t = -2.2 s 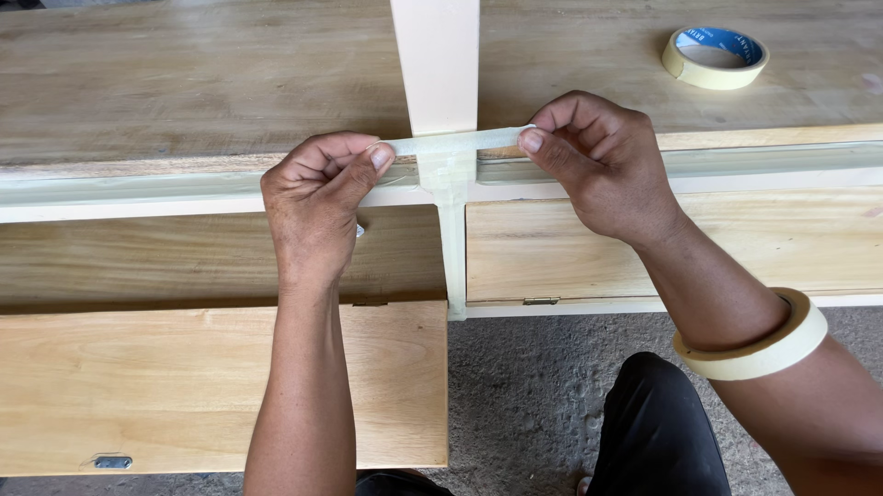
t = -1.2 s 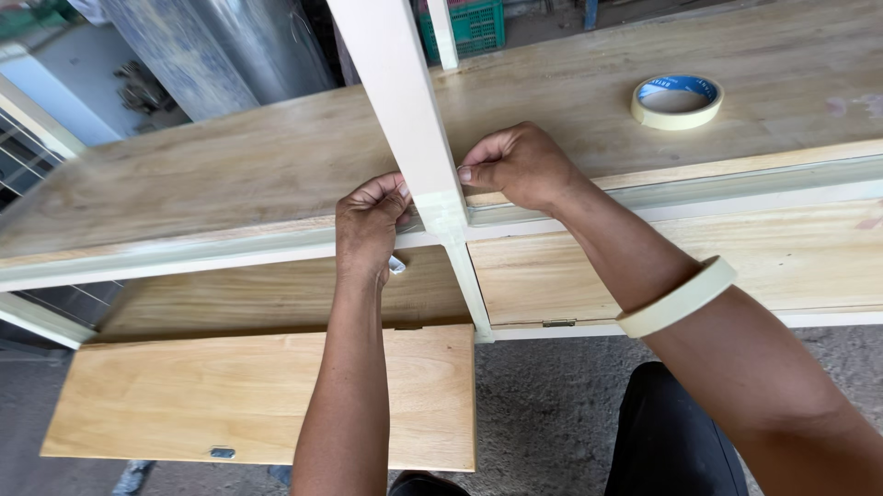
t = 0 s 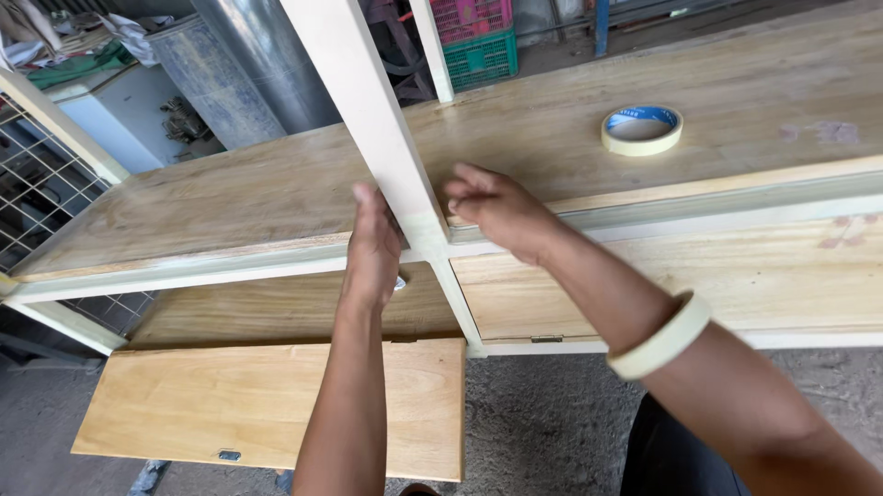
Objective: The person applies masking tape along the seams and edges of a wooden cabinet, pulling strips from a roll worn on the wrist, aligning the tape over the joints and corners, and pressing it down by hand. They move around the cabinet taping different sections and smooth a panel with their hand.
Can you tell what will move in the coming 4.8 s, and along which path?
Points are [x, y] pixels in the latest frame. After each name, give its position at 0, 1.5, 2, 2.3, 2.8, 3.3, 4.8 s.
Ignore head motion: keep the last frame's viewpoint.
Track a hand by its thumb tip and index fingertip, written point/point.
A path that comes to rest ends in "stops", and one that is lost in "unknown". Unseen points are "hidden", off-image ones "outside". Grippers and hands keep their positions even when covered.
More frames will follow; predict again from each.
masking tape roll with blue core: [642, 130] [642, 130] [642, 130] [642, 130] [642, 130] [642, 131] [503, 311]
left hand: [363, 183]/[397, 175] [437, 185]/[411, 166] [444, 206]/[433, 171] [430, 205]/[382, 162] [430, 190]/[316, 190] [349, 187]/[362, 180] [482, 332]/[475, 323]
right hand: [449, 201]/[455, 161] [496, 115]/[484, 103] [586, 176]/[581, 165] [664, 132]/[671, 118] [639, 173]/[663, 122] [637, 171]/[661, 124] [509, 360]/[505, 338]

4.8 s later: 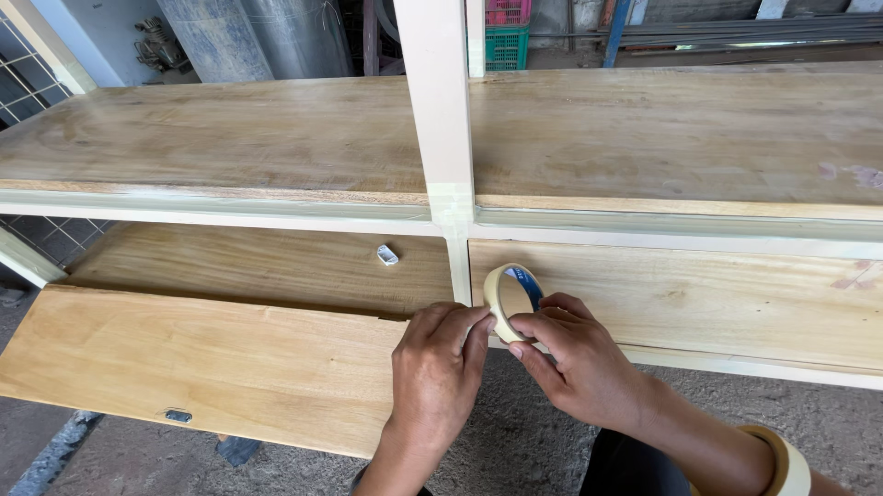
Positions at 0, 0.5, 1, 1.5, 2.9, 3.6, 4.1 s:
masking tape roll with blue core: [513, 302] [511, 276] [531, 211] [537, 185] [562, 253] [748, 145] [764, 139]
strip of masking tape: hidden hidden [466, 234] [454, 212] [524, 291] [484, 284] [493, 295]
left hand: [490, 320]/[482, 310] [480, 301]/[476, 301] [435, 236]/[434, 239] [406, 215]/[403, 215] [526, 303]/[529, 301] [493, 293]/[497, 285] [502, 301]/[499, 300]
right hand: [511, 353]/[509, 331] [511, 321]/[524, 313] [495, 243]/[533, 246] [508, 221]/[537, 223] [548, 308]/[557, 316] [732, 170]/[743, 130] [506, 296]/[508, 290]

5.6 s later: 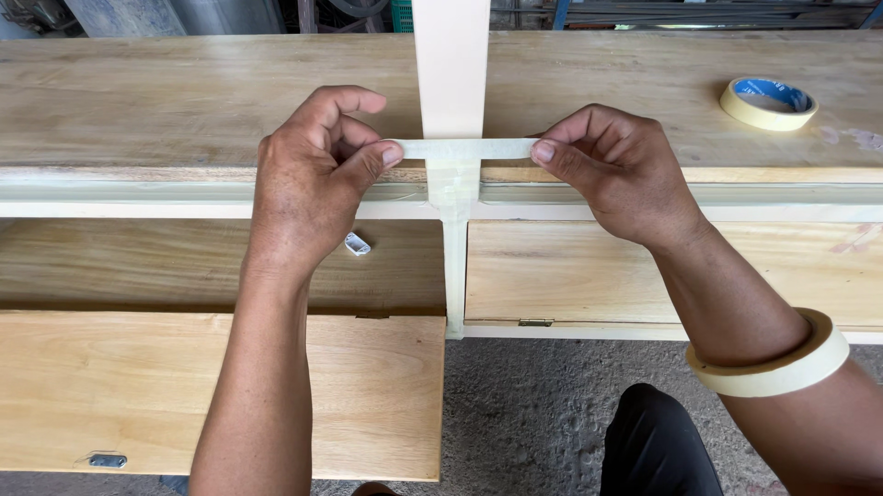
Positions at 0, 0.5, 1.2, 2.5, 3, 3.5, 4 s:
strip of masking tape: [462, 149] [456, 149] [452, 148] [440, 160] [431, 175] [457, 174] [457, 174]
left hand: [395, 149]/[386, 117] [388, 150]/[374, 125] [399, 138]/[387, 122] [357, 114]/[399, 125] [319, 93]/[352, 104] [382, 145]/[371, 140] [467, 158]/[399, 117]
right hand: [542, 150]/[543, 157] [531, 146]/[539, 156] [519, 137]/[522, 146] [471, 164]/[446, 118] [522, 142]/[517, 108] [485, 235]/[461, 209] [474, 223]/[466, 212]

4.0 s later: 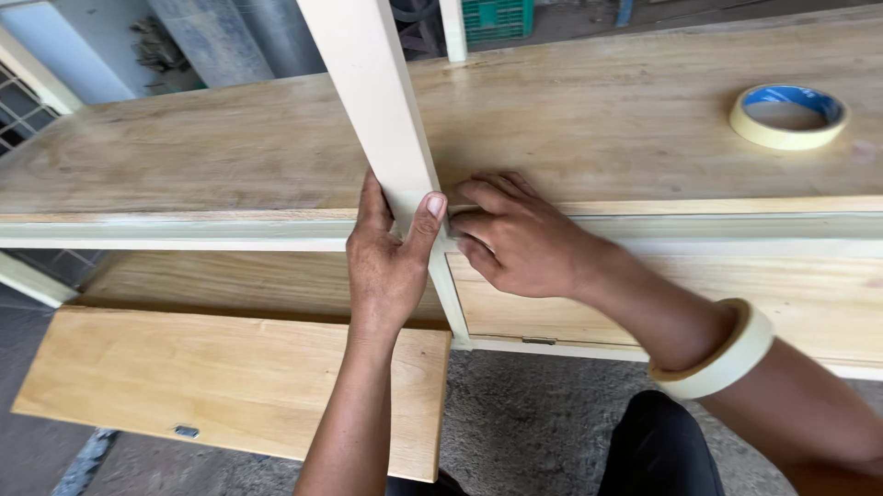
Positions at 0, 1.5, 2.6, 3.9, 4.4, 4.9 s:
left hand: [437, 197]/[385, 158] [424, 159]/[421, 151] unknown
right hand: [464, 250]/[461, 236] outside outside outside outside outside

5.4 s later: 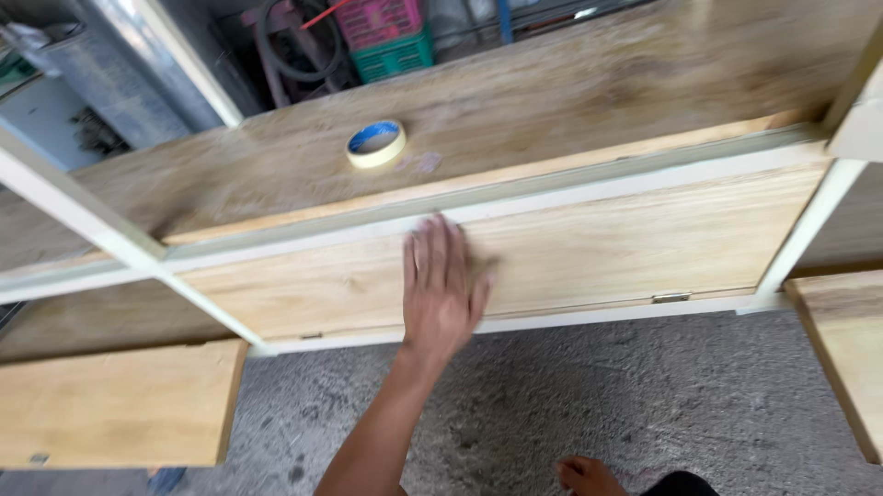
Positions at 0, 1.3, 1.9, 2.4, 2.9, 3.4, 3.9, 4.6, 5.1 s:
masking tape roll with blue core: [375, 143] [376, 146] [507, 312] outside outside outside [534, 444] [533, 94] [533, 75]
left hand: [487, 258]/[447, 212] [367, 174]/[366, 159] [541, 406]/[539, 400] unknown
right hand: [531, 446]/[527, 456] [618, 469]/[620, 460] [595, 483]/[607, 439] outside/[615, 464] outside outside [479, 459]/[510, 477] [474, 142]/[497, 153] [452, 175]/[504, 175]

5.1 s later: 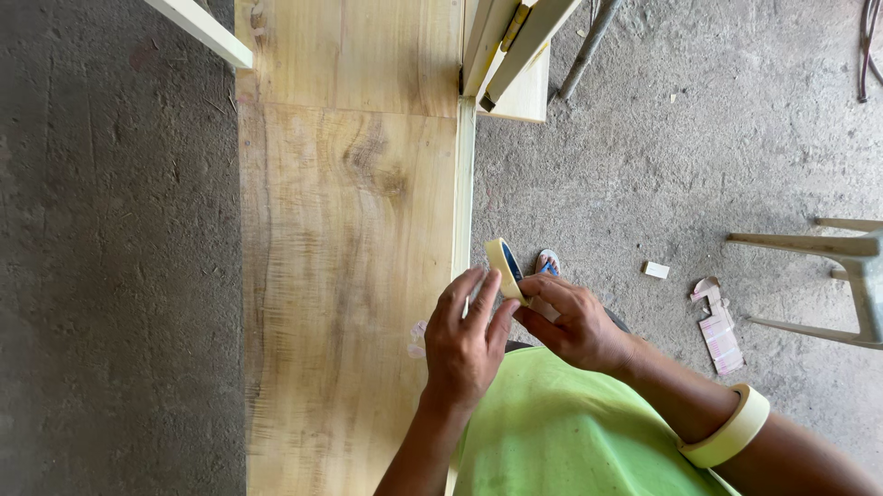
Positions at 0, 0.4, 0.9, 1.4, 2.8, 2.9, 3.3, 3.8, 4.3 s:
masking tape roll with blue core: [508, 271] [526, 282] [541, 298] [537, 303] [541, 304] [545, 298] [544, 272] [538, 251] [535, 232]
strip of masking tape: hidden hidden hidden hidden [508, 306] [505, 303] [489, 285] [474, 275] [499, 254]
left hand: [515, 302]/[492, 270] [505, 298]/[497, 287] [510, 307]/[504, 306] [512, 315]/[505, 307] [501, 301]/[491, 304] [495, 300]/[488, 302] [462, 282]/[455, 282] [432, 283]/[429, 281] [493, 253]/[483, 201]
right hand: [518, 316]/[515, 287] [526, 322]/[522, 297] [539, 334]/[530, 314] [537, 336]/[531, 315] [524, 320]/[550, 326] [523, 311]/[551, 318] [521, 293]/[541, 294] [521, 282]/[529, 274] [525, 270]/[525, 263]

